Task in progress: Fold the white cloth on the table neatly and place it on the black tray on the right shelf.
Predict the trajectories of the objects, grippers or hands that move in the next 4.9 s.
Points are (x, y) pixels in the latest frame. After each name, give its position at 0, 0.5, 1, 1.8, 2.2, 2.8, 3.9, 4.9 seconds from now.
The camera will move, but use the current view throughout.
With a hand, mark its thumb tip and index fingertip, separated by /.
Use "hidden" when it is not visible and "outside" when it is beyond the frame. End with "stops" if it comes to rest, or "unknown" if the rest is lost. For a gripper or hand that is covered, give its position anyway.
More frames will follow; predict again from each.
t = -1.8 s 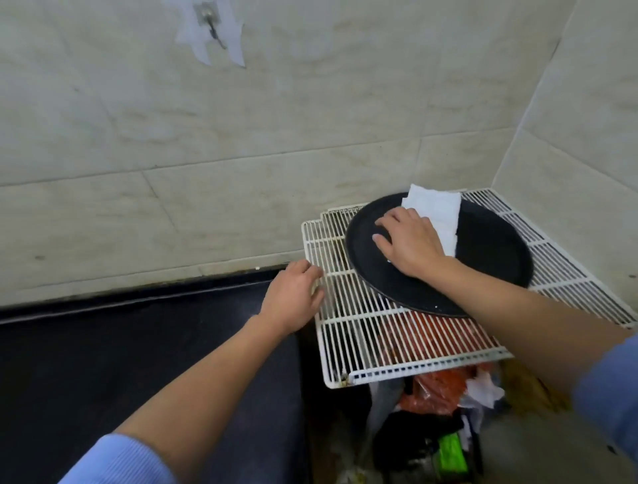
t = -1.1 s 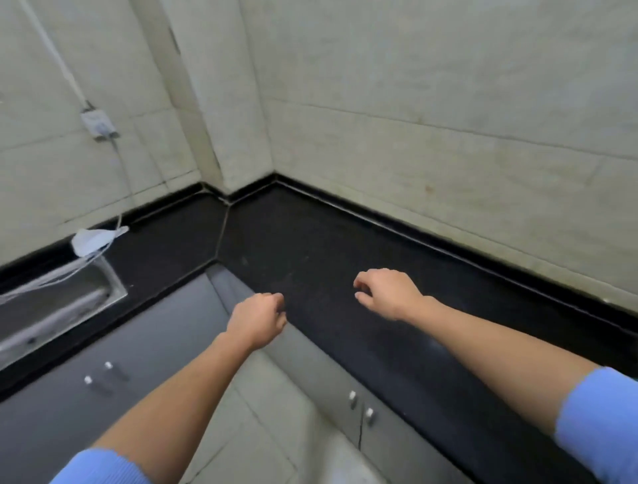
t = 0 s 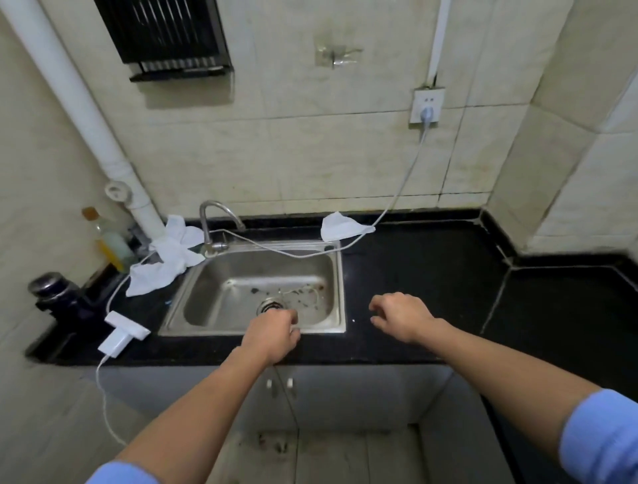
white square cloth: (343, 227) (343, 227) (333, 228) (335, 236) (334, 232) (330, 219) (378, 297) (408, 298)
left hand: (297, 327)/(295, 321) (303, 248)/(301, 249) (299, 245)/(298, 246) (292, 260)/(290, 263) (286, 266)/(286, 268) (288, 269)/(288, 271) (350, 311)/(349, 313) (388, 297)/(389, 288)
right hand: (371, 316)/(370, 306) (353, 235)/(355, 232) (335, 222)/(335, 215) (347, 239)/(350, 239) (345, 243)/(348, 238) (336, 212)/(338, 206) (385, 308)/(385, 310) (447, 287)/(444, 284)

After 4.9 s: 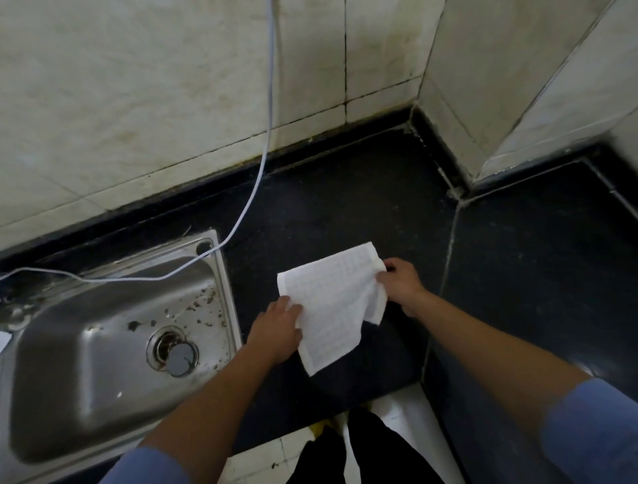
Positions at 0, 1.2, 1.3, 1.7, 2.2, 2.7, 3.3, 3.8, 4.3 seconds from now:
white square cloth: (332, 301) (325, 319) (326, 321) (325, 330) (329, 311) (327, 304) (324, 304) (322, 306) (296, 313)
left hand: (301, 326)/(301, 301) (295, 377)/(297, 376) (291, 378)/(296, 373) (300, 387)/(298, 378) (287, 320)/(288, 329) (278, 302)/(268, 301) (284, 345)/(278, 339) (278, 332)/(278, 311) (242, 354)/(242, 337)
right hand: (381, 277)/(376, 267) (363, 393)/(367, 360) (376, 390)/(380, 376) (378, 356)/(377, 352) (367, 282)/(364, 280) (362, 263)/(362, 250) (377, 294)/(381, 290) (354, 287)/(357, 284) (279, 321)/(287, 312)

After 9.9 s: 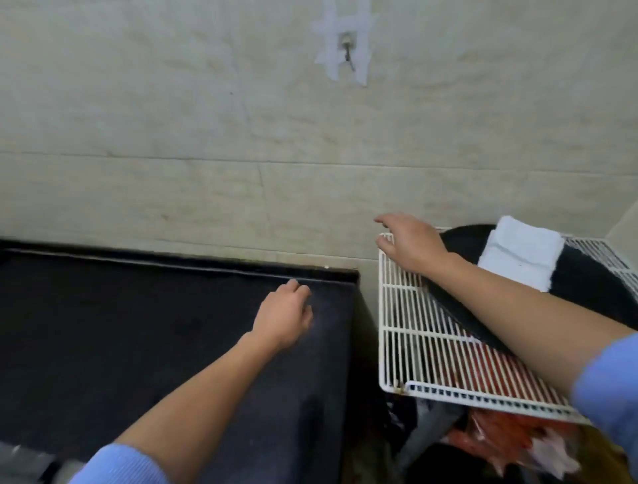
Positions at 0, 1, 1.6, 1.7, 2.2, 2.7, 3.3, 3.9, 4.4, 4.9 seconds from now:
left hand: (309, 305)/(308, 293) outside outside unknown
right hand: (379, 238)/(377, 218) outside outside outside unknown

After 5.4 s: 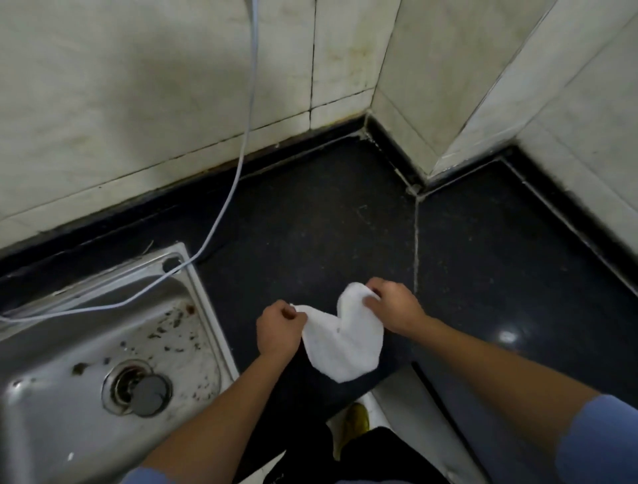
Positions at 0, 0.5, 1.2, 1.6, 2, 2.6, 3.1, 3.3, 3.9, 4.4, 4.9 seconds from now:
white square cloth: (343, 337) (331, 287) (336, 288) (342, 308) (339, 289) (333, 283) (336, 289) (334, 290) (306, 294) (309, 294) (312, 295)
left hand: (299, 317)/(295, 323) (292, 285)/(277, 282) (311, 370)/(318, 353) (310, 360)/(314, 354) (282, 284)/(284, 280) (310, 311)/(311, 308) (293, 326)/(293, 310) (299, 314)/(297, 290) (259, 325)/(255, 306) (300, 307)/(298, 278) (295, 325)/(289, 297)
right hand: (366, 297)/(366, 295) (369, 275)/(382, 263) (401, 325)/(393, 315) (403, 334)/(399, 328) (385, 259)/(378, 253) (353, 291)/(347, 282) (379, 278)/(384, 273) (372, 275)/(380, 262) (296, 296)/(302, 294) (328, 302)/(321, 277) (325, 287)/(323, 265)

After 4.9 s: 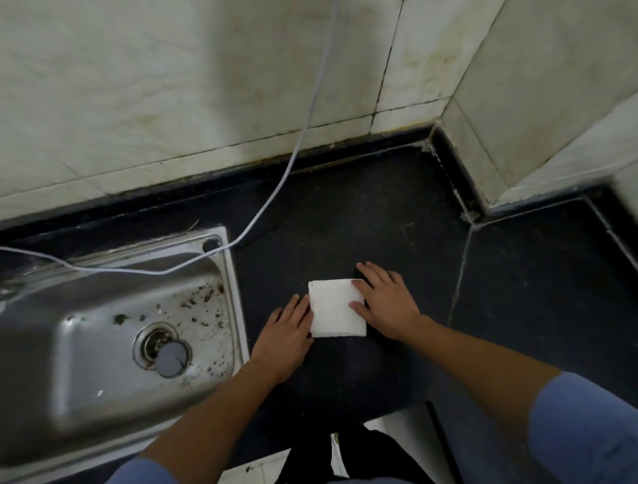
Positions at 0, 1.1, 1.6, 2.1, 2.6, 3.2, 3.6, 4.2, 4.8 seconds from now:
white square cloth: (336, 307) (508, 439) outside hidden hidden hidden hidden hidden hidden
left hand: (313, 334)/(313, 304) (362, 348)/(369, 331) outside unknown
right hand: (351, 303)/(354, 279) (502, 415)/(520, 431) outside unknown

